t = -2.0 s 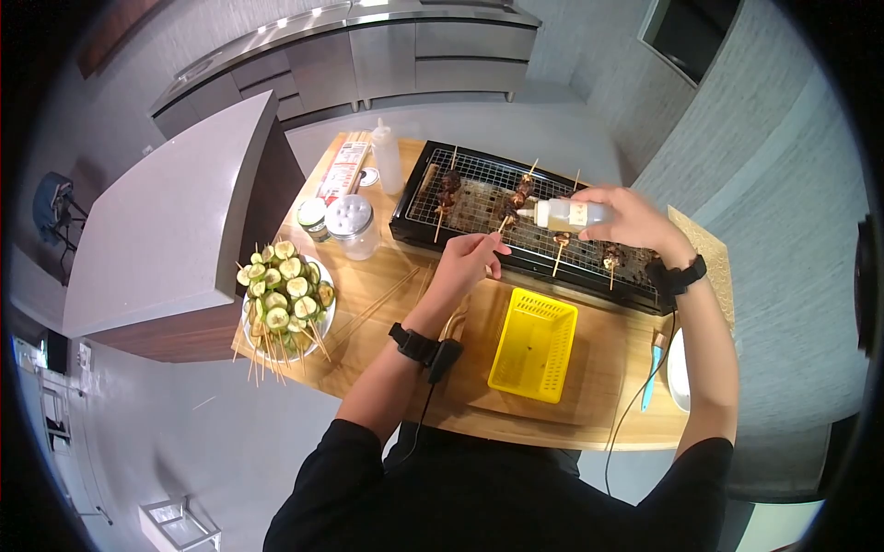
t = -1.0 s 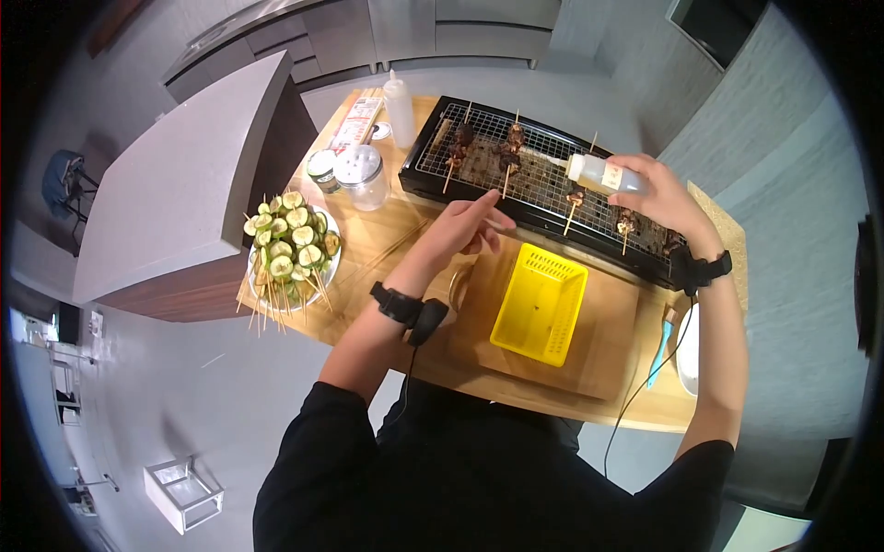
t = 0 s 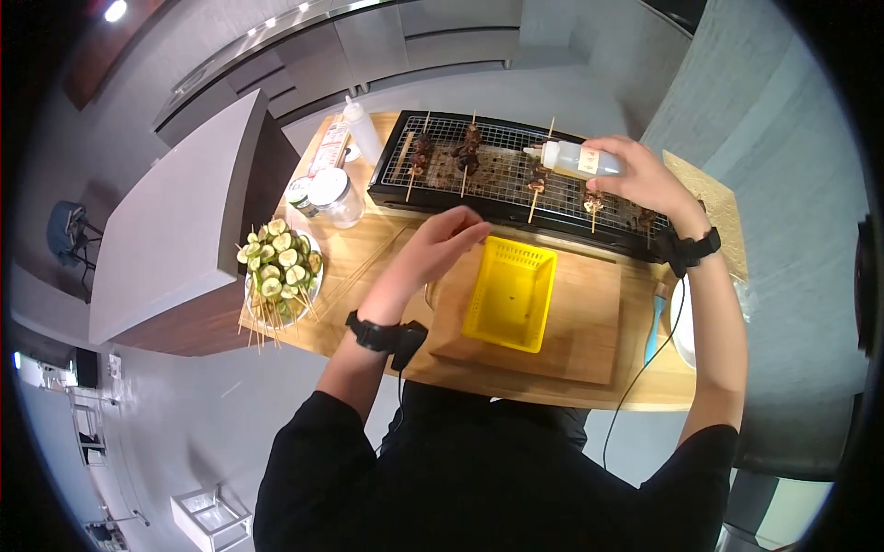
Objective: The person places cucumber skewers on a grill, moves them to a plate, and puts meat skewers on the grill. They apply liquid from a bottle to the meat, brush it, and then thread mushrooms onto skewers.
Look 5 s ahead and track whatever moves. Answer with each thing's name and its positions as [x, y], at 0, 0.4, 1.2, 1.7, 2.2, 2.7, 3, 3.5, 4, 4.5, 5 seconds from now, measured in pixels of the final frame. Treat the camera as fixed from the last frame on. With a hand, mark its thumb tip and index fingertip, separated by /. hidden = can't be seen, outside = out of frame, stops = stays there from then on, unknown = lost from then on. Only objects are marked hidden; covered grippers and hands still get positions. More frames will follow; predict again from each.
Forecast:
squeeze bottle of yellow oil: [580, 160] [598, 179] [604, 177] [613, 159] [615, 168] [599, 180] [590, 177] [581, 154] [611, 147] [654, 201] [650, 176]
meat skewer: [539, 175] [543, 164] [545, 161] [544, 159] [540, 158] [525, 155] [525, 157] [525, 160] [530, 158] stops
meat skewer: [594, 197] [594, 197] [594, 197] [594, 197] [594, 197] [594, 197] [594, 197] [594, 197] [594, 197] [597, 181] [598, 179]
left hand: [483, 227]/[480, 240] [534, 214]/[523, 209] [545, 212]/[531, 203] [541, 198]/[524, 194] [531, 194]/[517, 195] [534, 204]/[522, 203] [529, 215]/[522, 208] [526, 216]/[518, 211] [549, 217]/[535, 211] [597, 222]/[589, 217] [599, 223]/[594, 222]
right hand: [595, 183]/[588, 148] [614, 202]/[605, 169] [621, 198]/[610, 169] [627, 183]/[622, 152] [628, 190]/[623, 155] [614, 203]/[606, 169] [606, 202]/[596, 168] [598, 178]/[590, 148] [624, 169]/[622, 139] [668, 228]/[660, 197] [664, 199]/[660, 173]

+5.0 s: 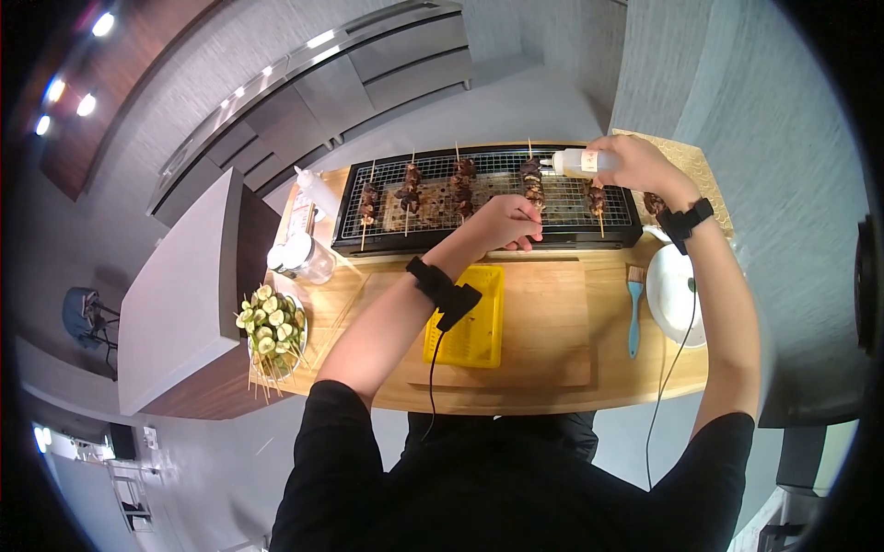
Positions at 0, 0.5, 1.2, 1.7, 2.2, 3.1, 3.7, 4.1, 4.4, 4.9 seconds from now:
squeeze bottle of yellow oil: [583, 163] [593, 177] [601, 167] [594, 185] [601, 200] [623, 186] [659, 203] [646, 172] [647, 200] [649, 171]
meat skewer: [597, 197] [597, 197] [597, 197] [597, 197] [597, 197] [597, 197] [596, 183] stops
left hand: [539, 226]/[537, 226] [541, 224]/[538, 222] [533, 216]/[532, 214] [533, 228]/[529, 224] [532, 231]/[541, 235] [540, 231]/[542, 233] [612, 234]/[608, 231] [606, 225]/[607, 224] [608, 226]/[609, 223] [602, 221]/[605, 218]
right hand: [603, 181]/[594, 155] [613, 199]/[601, 172] [616, 191]/[609, 159] [613, 209]/[602, 178] [619, 222]/[606, 195] [640, 209]/[631, 179] [675, 229]/[665, 199] [661, 194]/[654, 167] [666, 221]/[653, 195] [664, 194]/[659, 166]

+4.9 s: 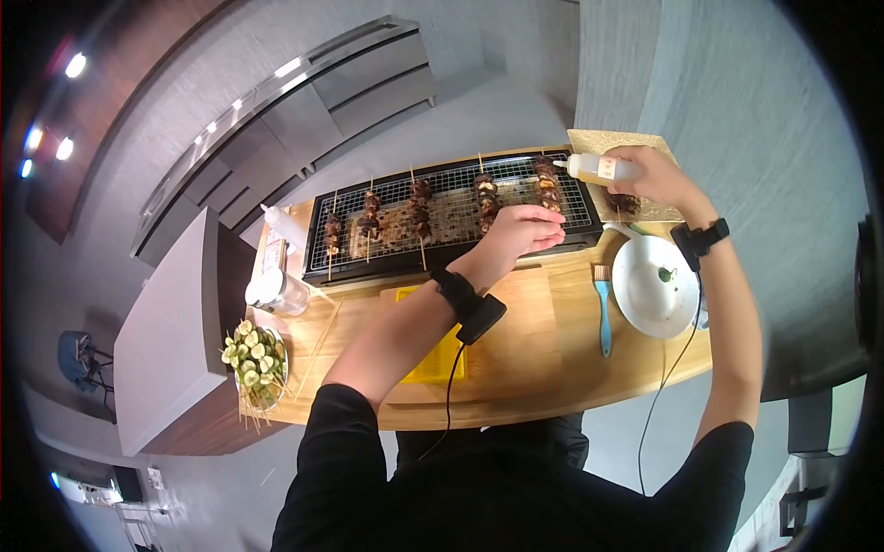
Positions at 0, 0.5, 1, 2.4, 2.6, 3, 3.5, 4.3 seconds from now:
squeeze bottle of yellow oil: [601, 168] [611, 192] [606, 190] [608, 205] [601, 182] [601, 197] [584, 153] [417, 320]
left hand: [556, 225]/[560, 222] [551, 235]/[555, 229] [559, 237]/[561, 233] [549, 238]/[559, 238] [548, 243]/[559, 244] [553, 248]/[564, 249] [558, 274]/[569, 276] [439, 354]/[415, 300]
right hand: [618, 189]/[612, 161] [628, 215]/[618, 184] [624, 212]/[616, 185] [625, 227]/[613, 200] [617, 203]/[609, 178] [620, 219]/[608, 191] [597, 178]/[597, 144] [433, 359]/[419, 291]

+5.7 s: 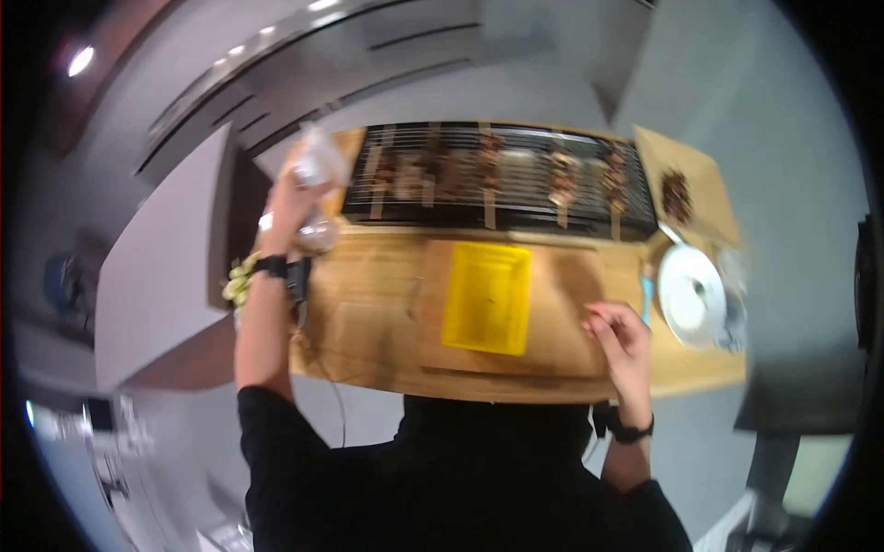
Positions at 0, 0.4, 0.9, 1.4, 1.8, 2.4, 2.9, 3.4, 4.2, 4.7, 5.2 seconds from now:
blue basting brush: [646, 294] [646, 294] [646, 301] [639, 301] [661, 298] [478, 125] [390, 154] [394, 162] [398, 127] [397, 159] [391, 163]
left hand: [332, 187]/[311, 178] [309, 193]/[284, 173] [348, 185]/[349, 181] [343, 194]/[348, 197] [366, 199]/[364, 225] [375, 203]/[382, 226] stops
right hand: [593, 323]/[591, 311] [660, 325]/[664, 323] [642, 329]/[651, 331] [633, 333]/[644, 344] [659, 331]/[655, 342] [519, 139]/[497, 130] [387, 154]/[382, 152] [387, 159]/[385, 155] [391, 122]/[392, 121] [388, 152]/[386, 149] [383, 158]/[381, 156]

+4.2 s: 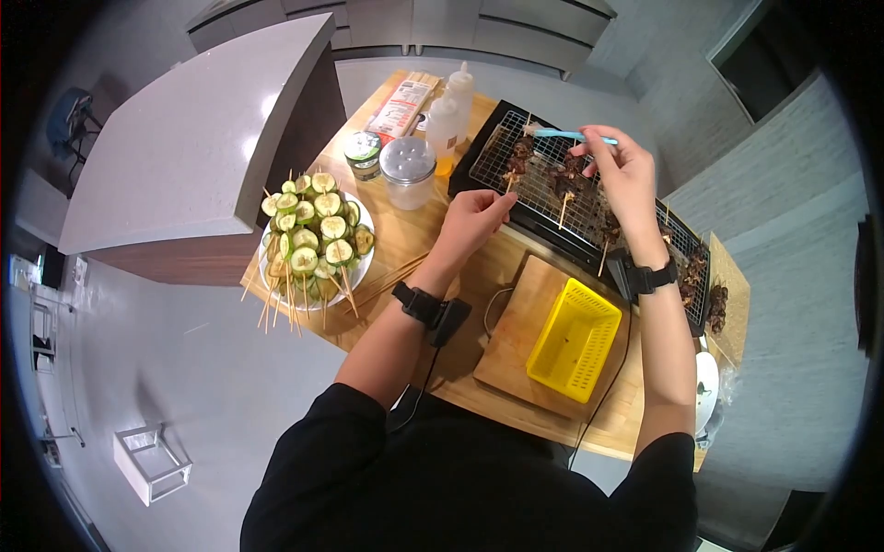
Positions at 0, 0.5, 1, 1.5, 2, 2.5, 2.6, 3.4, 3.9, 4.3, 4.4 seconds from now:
blue basting brush: [569, 134] [557, 167] [554, 169] [546, 139] [555, 137] [561, 166] [559, 172] [559, 144] [575, 155] [616, 174] [627, 179]
right hand: [589, 136]/[582, 131] [577, 165]/[569, 158] [574, 169]/[566, 162] [565, 140]/[558, 136] [576, 138]/[568, 132] [580, 169]/[573, 163] [578, 173]/[571, 167] [577, 144]/[570, 139] [597, 156]/[587, 150] [644, 180]/[632, 172] [655, 187]/[644, 180]

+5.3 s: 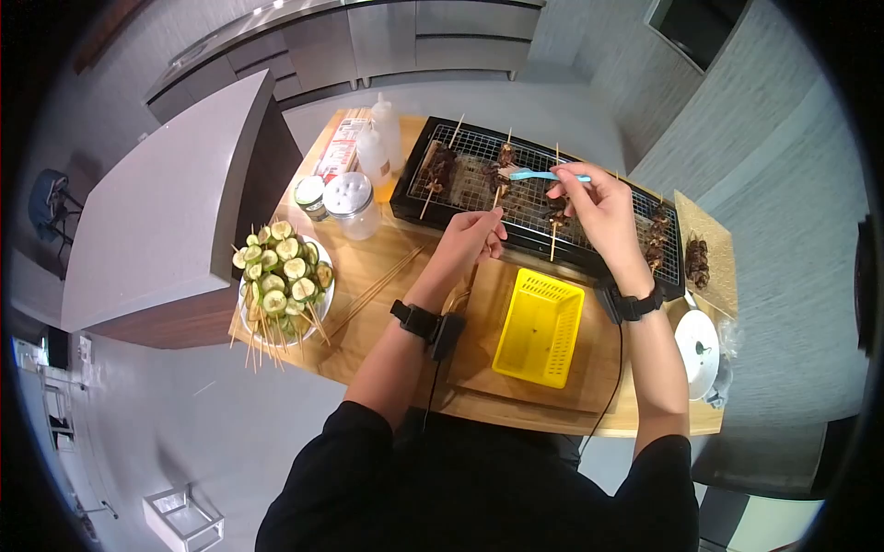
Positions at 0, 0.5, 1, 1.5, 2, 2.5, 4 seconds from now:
blue basting brush: [543, 175] [528, 164] [539, 147] [550, 174] [557, 189] [562, 195] [541, 177]
right hand: [562, 178]/[554, 172] [543, 162]/[539, 159] [557, 142]/[551, 141] [569, 175]/[561, 171] [584, 188]/[574, 183] [587, 195]/[578, 189] [564, 178]/[555, 171]

